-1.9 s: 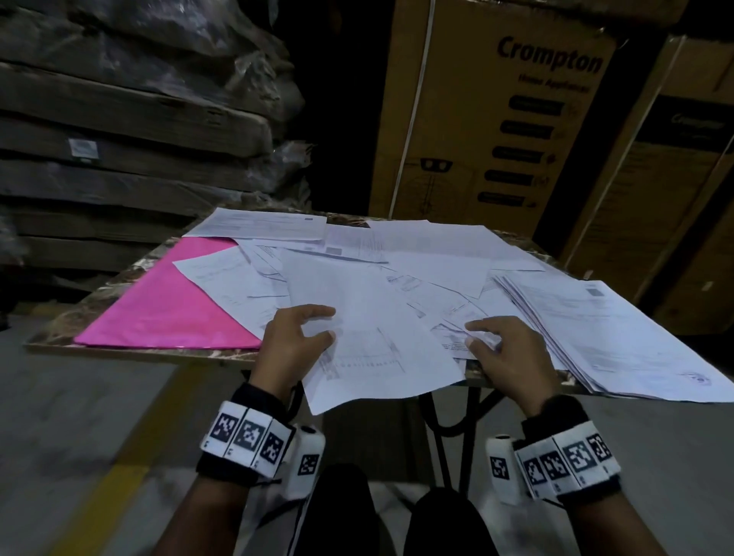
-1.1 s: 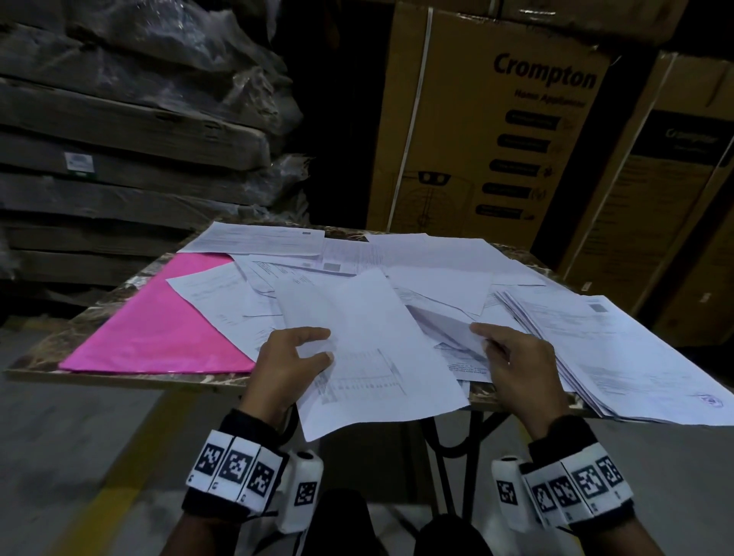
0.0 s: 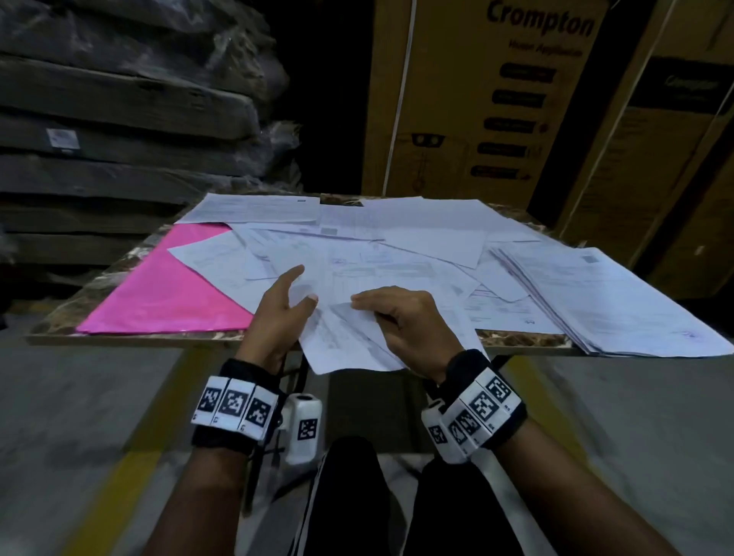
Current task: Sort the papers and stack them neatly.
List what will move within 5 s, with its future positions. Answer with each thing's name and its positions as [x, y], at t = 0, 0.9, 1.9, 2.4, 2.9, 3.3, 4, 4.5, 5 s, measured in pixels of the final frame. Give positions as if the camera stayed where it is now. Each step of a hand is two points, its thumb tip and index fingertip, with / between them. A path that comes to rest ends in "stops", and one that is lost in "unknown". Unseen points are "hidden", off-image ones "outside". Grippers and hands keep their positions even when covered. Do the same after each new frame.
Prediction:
white printed invoice sheet: [384, 287] [355, 286] [369, 296] [366, 296] [360, 293] [365, 297] [362, 296] [365, 305] [363, 312]
white invoice with corner QR code: hidden hidden [435, 275] [425, 269] [420, 259] [425, 214] [351, 215] [375, 190] [385, 248]
left hand: [315, 292]/[306, 266] [311, 310]/[324, 278] [320, 300]/[324, 279] [318, 300]/[321, 278] [316, 299]/[318, 279] [319, 294]/[316, 279] [318, 302]/[321, 282] [318, 302]/[317, 274] [327, 283]/[300, 246]
right hand: [381, 312]/[357, 302] [365, 358]/[346, 343] [458, 273]/[458, 270] [445, 281]/[448, 263] [441, 266]/[459, 273] [456, 222]/[443, 214] [426, 226]/[415, 223] [465, 231]/[460, 221] [431, 276]/[433, 266]

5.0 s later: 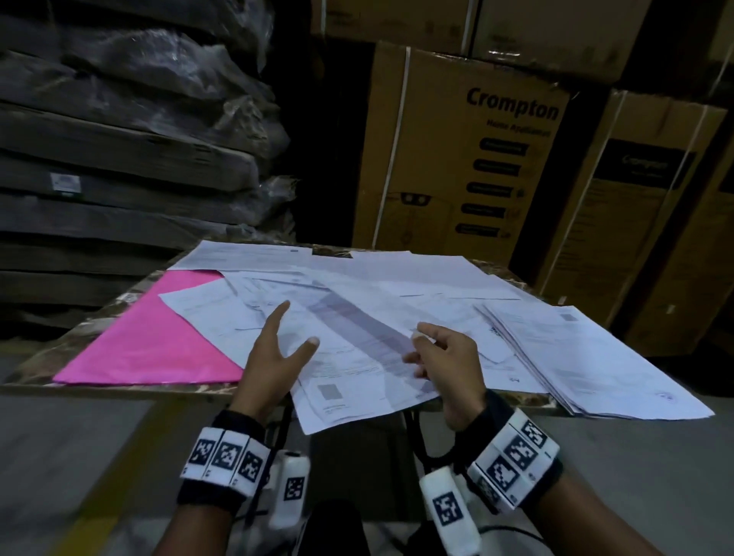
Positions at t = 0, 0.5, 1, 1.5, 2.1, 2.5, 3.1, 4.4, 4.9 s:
white printed invoice sheet: [350, 367] [326, 389] [324, 405] hidden hidden hidden hidden hidden hidden
white invoice with corner QR code: [373, 304] [365, 338] [363, 347] [380, 366] [384, 376] [413, 244] [409, 270] [383, 324] [408, 312]
left hand: [315, 336]/[290, 299] [318, 332]/[297, 303] [324, 364]/[310, 316] [331, 393]/[332, 351] [340, 366]/[346, 330] [366, 300]/[371, 256] [370, 342]/[381, 322] [298, 332]/[294, 314] [329, 341]/[332, 327]
right hand: [417, 333]/[418, 322] [376, 377]/[370, 388] [373, 400]/[367, 400] [437, 381]/[433, 382] [431, 374]/[422, 353] [449, 314]/[443, 293] [432, 350]/[420, 329] [488, 332]/[479, 322] [478, 336]/[471, 324]

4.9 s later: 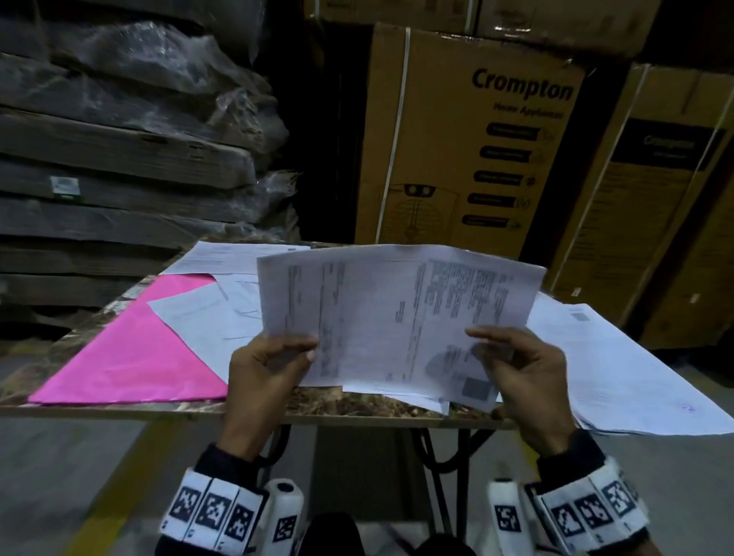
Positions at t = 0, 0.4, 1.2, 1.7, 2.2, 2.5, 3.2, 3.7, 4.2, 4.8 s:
white invoice with corner QR code: [399, 321] [417, 316] [438, 317] [541, 323] [600, 345] [583, 363] [563, 348] stops
white invoice with corner QR code: [204, 324] [204, 324] [204, 324] [204, 324] [204, 324] [204, 324] [204, 324] [204, 324] [204, 324] [255, 369]
left hand: [315, 354]/[316, 340] [327, 349]/[332, 333] [441, 393]/[431, 342] [526, 383]/[512, 330] [594, 371]/[564, 344] [595, 389]/[556, 364] [583, 404]/[565, 381] [373, 395]/[366, 369] [291, 386]/[279, 361] [261, 438]/[274, 421]
right hand: [477, 346]/[469, 335] [491, 341]/[490, 311] [510, 390]/[534, 349] [642, 412]/[670, 371] [694, 411]/[707, 382] [680, 421]/[697, 390] [637, 444]/[645, 411] [476, 431]/[472, 396] [395, 416]/[392, 383] [363, 438]/[369, 397]

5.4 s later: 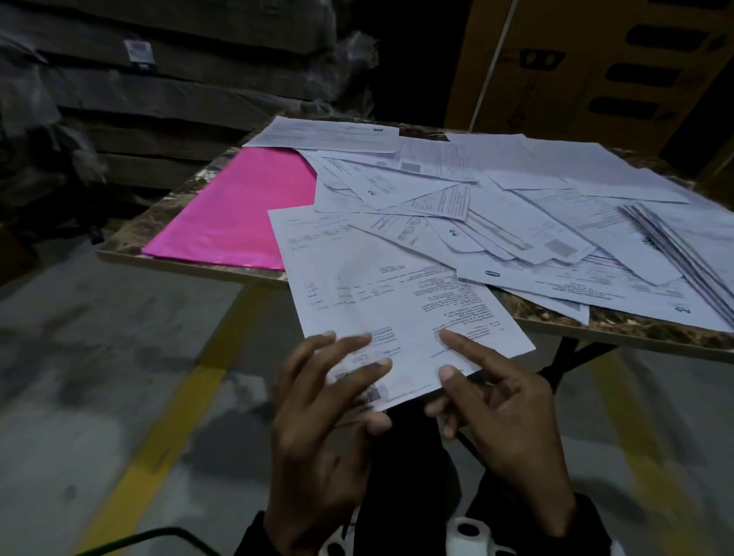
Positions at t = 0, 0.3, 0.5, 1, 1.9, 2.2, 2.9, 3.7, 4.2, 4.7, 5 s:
white invoice with corner QR code: [384, 300] [369, 337] [369, 335] [414, 312] [409, 225] [412, 238] [416, 244] [411, 242] [379, 290] [368, 306] [371, 302]
white sheet with faint print: hidden hidden hidden hidden [531, 220] [532, 223] [537, 216] [637, 123] [474, 226] [442, 236] [438, 239]
left hand: [383, 401]/[383, 365] [327, 375]/[338, 338] [354, 371]/[327, 322] [371, 389]/[329, 333] [388, 225]/[374, 197] [380, 231]/[368, 205] [380, 235]/[371, 208] [379, 236]/[369, 210] [383, 195]/[377, 212] [378, 237]/[376, 203] [365, 233]/[375, 209]
right hand: [445, 371]/[443, 335] [445, 406]/[440, 390] [444, 419]/[440, 397] [511, 458]/[516, 440] [592, 254]/[584, 249] [565, 272]/[551, 273] [585, 230]/[574, 215] outside [453, 256]/[441, 249] [483, 261]/[473, 254] [565, 238]/[558, 232]

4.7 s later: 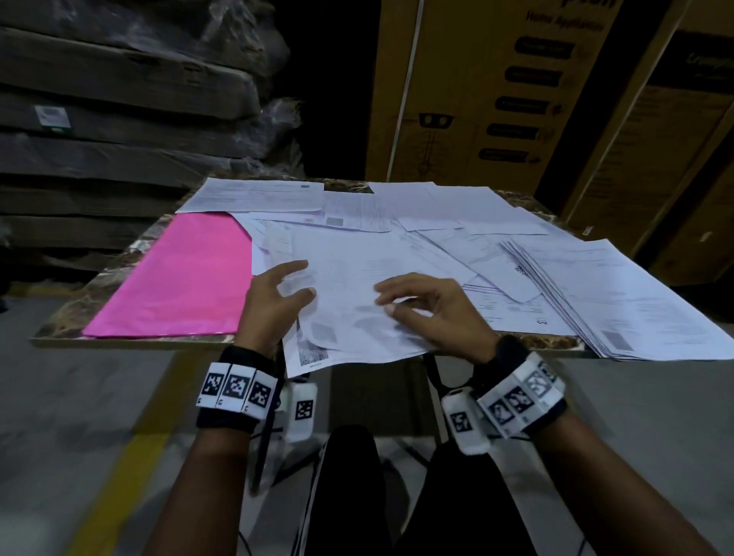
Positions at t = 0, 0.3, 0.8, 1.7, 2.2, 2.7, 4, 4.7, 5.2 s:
white invoice with corner QR code: [310, 350] [312, 344] [321, 348] [325, 358] [324, 364] [315, 379] hidden hidden hidden
white sheet with faint print: [361, 287] [361, 286] [360, 285] [334, 305] [323, 339] hidden hidden hidden hidden
white form with barcode and bold QR code: [487, 261] [487, 261] [487, 261] [372, 268] [351, 283] [371, 264] [399, 205] [434, 319] [415, 272]
left hand: [309, 292]/[305, 263] [298, 289]/[305, 268] [295, 289]/[303, 271] [310, 272]/[304, 262] [327, 300]/[312, 260] [324, 295]/[315, 258] [361, 260]/[372, 238] [372, 266]/[372, 255] [330, 267]/[327, 253]
right hand: [391, 307]/[383, 302] [454, 278]/[450, 273] [474, 295]/[494, 284] [406, 297]/[382, 276] [367, 302]/[350, 282] [425, 276]/[420, 271] [449, 267]/[427, 255] [523, 306]/[481, 308] [519, 290]/[514, 283]

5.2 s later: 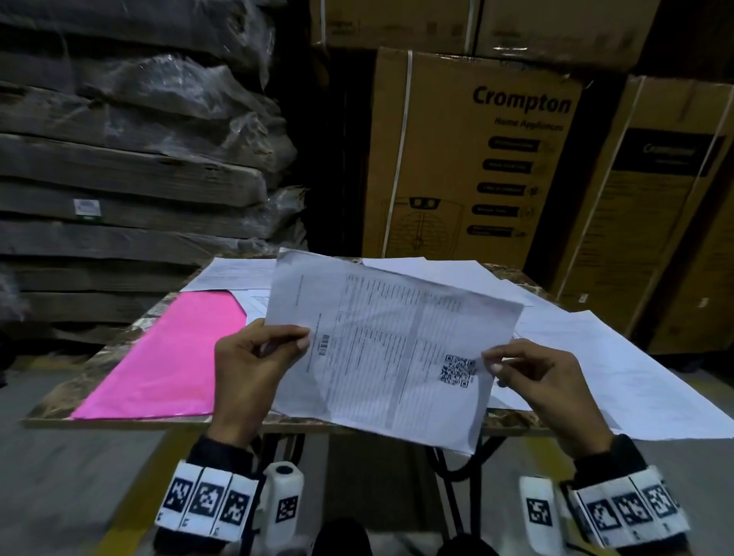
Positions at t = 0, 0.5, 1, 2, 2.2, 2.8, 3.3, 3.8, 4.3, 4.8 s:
white form with barcode and bold QR code: [388, 350] [408, 343] [457, 324] [584, 338] [607, 348] [610, 373] stops
white form with dark logo: hidden hidden hidden [434, 337] [434, 337] [434, 337] [434, 337] [434, 337] [430, 341] [423, 380]
left hand: [309, 345]/[306, 333] [327, 358]/[331, 344] [402, 389]/[385, 352] [553, 374]/[545, 346] [585, 372]/[564, 346] [596, 390]/[556, 358] [582, 392]/[572, 386] [434, 382]/[417, 361] [440, 385]/[424, 342] [368, 449]/[393, 442]
right hand: [492, 366]/[484, 359] [483, 362]/[474, 352] [511, 385]/[519, 354] [656, 404]/[668, 375] [681, 405]/[691, 377] [679, 425]/[706, 389] [653, 431]/[655, 401] [494, 401]/[491, 371] [479, 398]/[483, 372] [471, 442]/[483, 405]

